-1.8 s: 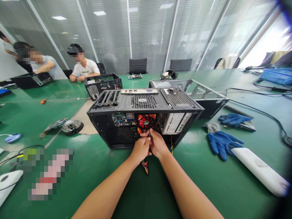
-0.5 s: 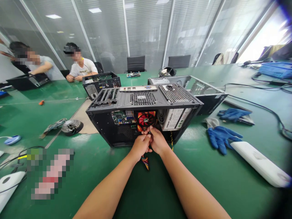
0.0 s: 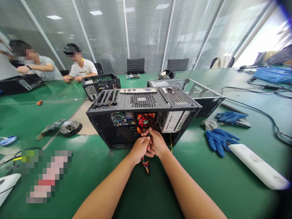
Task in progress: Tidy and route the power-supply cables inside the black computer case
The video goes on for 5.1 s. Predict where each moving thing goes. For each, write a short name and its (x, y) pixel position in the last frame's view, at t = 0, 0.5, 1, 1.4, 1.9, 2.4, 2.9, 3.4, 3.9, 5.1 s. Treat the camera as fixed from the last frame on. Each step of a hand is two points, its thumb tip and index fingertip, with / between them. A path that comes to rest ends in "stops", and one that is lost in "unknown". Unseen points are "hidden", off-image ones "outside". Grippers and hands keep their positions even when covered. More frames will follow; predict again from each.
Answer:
left hand: (151, 136)/(151, 142) (150, 138)/(150, 143) (149, 138)/(150, 145) (149, 138)/(150, 145) (148, 139)/(149, 143) (150, 140)/(151, 145) (152, 138)/(151, 146) (154, 139)/(153, 145) stops
right hand: (149, 128)/(148, 133) (151, 128)/(149, 132) (150, 128)/(149, 133) (150, 128)/(149, 133) (150, 129)/(150, 133) (151, 128)/(150, 130) (151, 128)/(150, 130) (151, 129)/(150, 131) (152, 129)/(151, 130) (152, 128)/(153, 129)

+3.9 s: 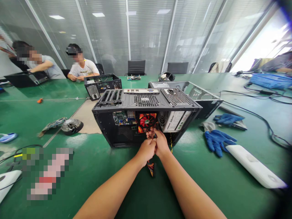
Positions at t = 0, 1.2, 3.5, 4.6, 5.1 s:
left hand: (157, 139)/(156, 146) (157, 138)/(157, 145) (160, 142)/(161, 149) (161, 141)/(162, 148) (158, 141)/(158, 148)

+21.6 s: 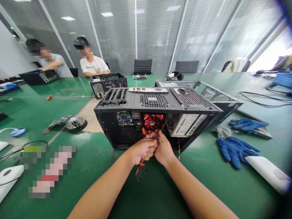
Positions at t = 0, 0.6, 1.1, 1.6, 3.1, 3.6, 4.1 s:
left hand: (158, 141)/(155, 147) (154, 146)/(153, 145) (159, 139)/(157, 147) unknown

